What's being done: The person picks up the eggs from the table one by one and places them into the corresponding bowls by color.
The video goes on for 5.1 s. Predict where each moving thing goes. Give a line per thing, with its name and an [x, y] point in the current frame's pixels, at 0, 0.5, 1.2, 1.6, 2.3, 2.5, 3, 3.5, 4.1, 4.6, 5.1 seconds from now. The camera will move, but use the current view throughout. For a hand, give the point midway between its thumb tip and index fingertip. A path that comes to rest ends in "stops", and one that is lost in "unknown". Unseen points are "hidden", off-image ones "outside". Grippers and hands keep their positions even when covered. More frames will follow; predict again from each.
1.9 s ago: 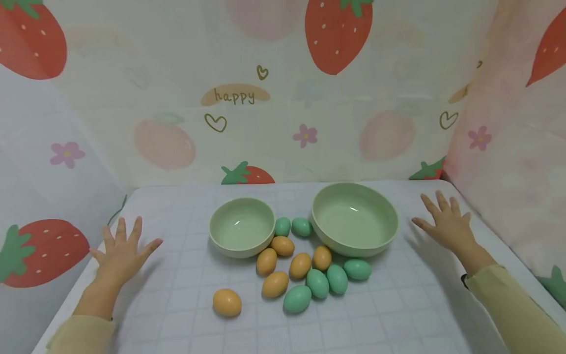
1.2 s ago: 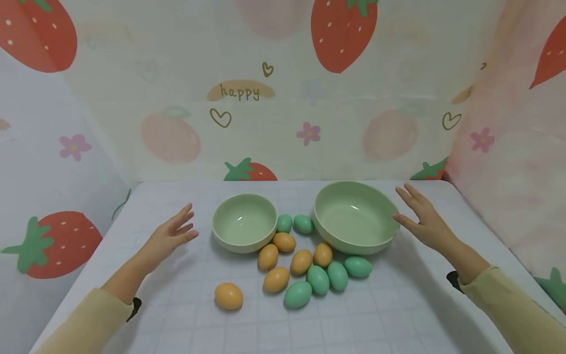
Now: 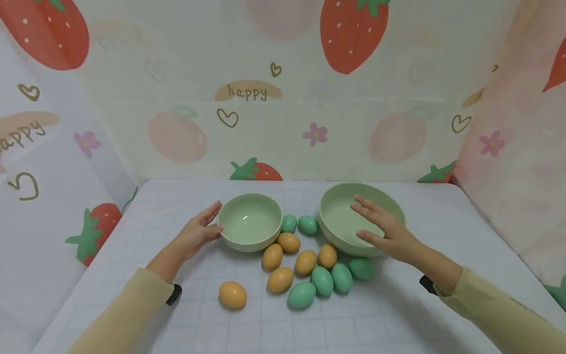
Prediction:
orange egg: [233, 295] [233, 295] [233, 295] [233, 295] [233, 295] [233, 295] [231, 296] [234, 293] [248, 270] [254, 251] [257, 233]
right hand: [344, 217] [310, 234] [275, 264] [257, 276] [241, 290] [236, 292] [232, 296] [233, 292] [244, 268] [248, 249] [251, 228]

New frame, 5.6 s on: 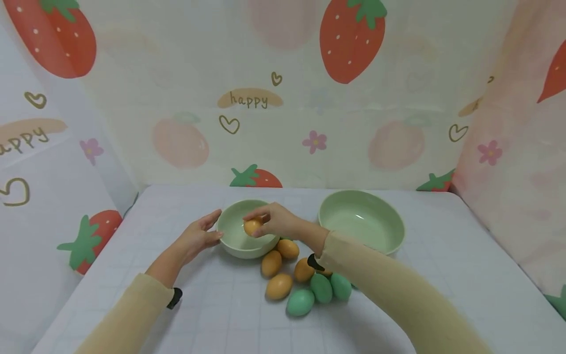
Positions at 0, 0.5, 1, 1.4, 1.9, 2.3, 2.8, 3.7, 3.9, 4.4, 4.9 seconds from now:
orange egg: [254, 227] [249, 227] [246, 234] [244, 239] stops
right hand: [248, 224] [242, 224] [240, 231] [238, 236] [237, 236] [240, 233] [257, 224] [291, 234] [292, 239] [290, 243] [287, 244]

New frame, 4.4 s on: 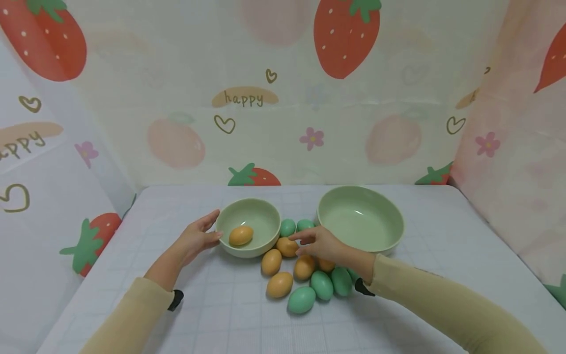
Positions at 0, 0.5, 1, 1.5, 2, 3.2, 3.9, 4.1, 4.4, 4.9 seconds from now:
orange egg: [287, 247] [287, 247] [287, 248] [287, 246] [291, 240] [284, 221] [269, 224] [266, 223] [261, 224] [254, 233]
right hand: [289, 241] [286, 242] [283, 242] [283, 240] [286, 234] [284, 216] [270, 217] [267, 217] [261, 219] [253, 226]

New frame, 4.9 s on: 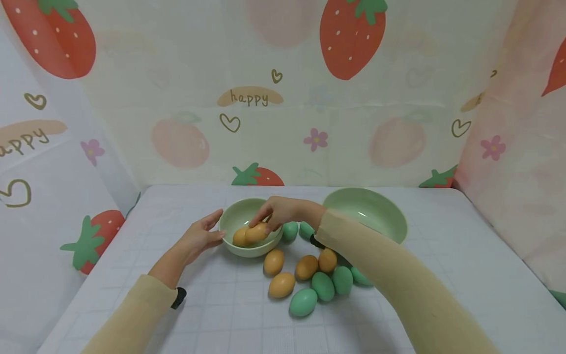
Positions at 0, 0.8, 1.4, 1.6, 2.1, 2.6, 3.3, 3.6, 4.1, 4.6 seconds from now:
right hand: [256, 226] [250, 233] [247, 233] [248, 229] [260, 216] [274, 213] [297, 245] [299, 257] [301, 264] [291, 255]

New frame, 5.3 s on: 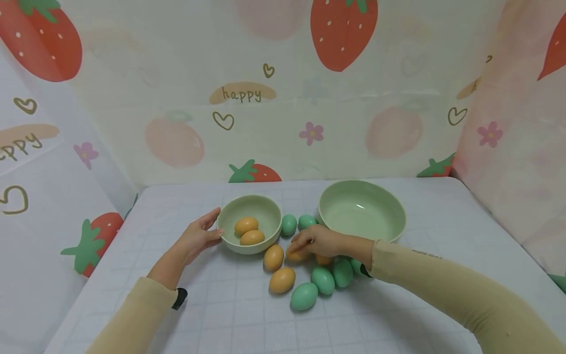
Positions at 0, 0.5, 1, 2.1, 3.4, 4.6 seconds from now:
orange egg: [298, 253] [295, 238] [284, 226] [259, 231] [249, 239] [253, 239]
right hand: [289, 248] [288, 234] [279, 222] [252, 225] [245, 235] [283, 223]

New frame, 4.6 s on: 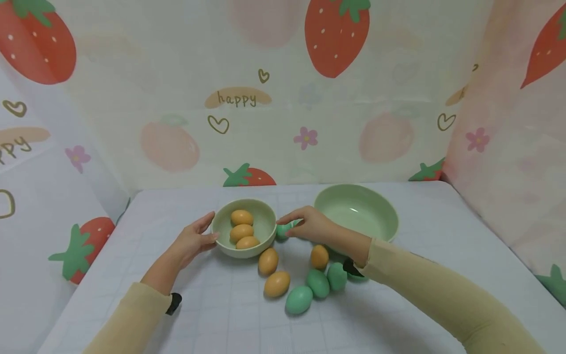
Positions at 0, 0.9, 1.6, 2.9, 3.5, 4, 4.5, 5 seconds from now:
orange egg: [319, 258] [318, 256] [306, 243] [301, 248] [300, 248] [298, 240] [292, 227] [276, 222]
right hand: [278, 226] [303, 243] [297, 242] [291, 247] [289, 246] [289, 239] [285, 228] [271, 221]

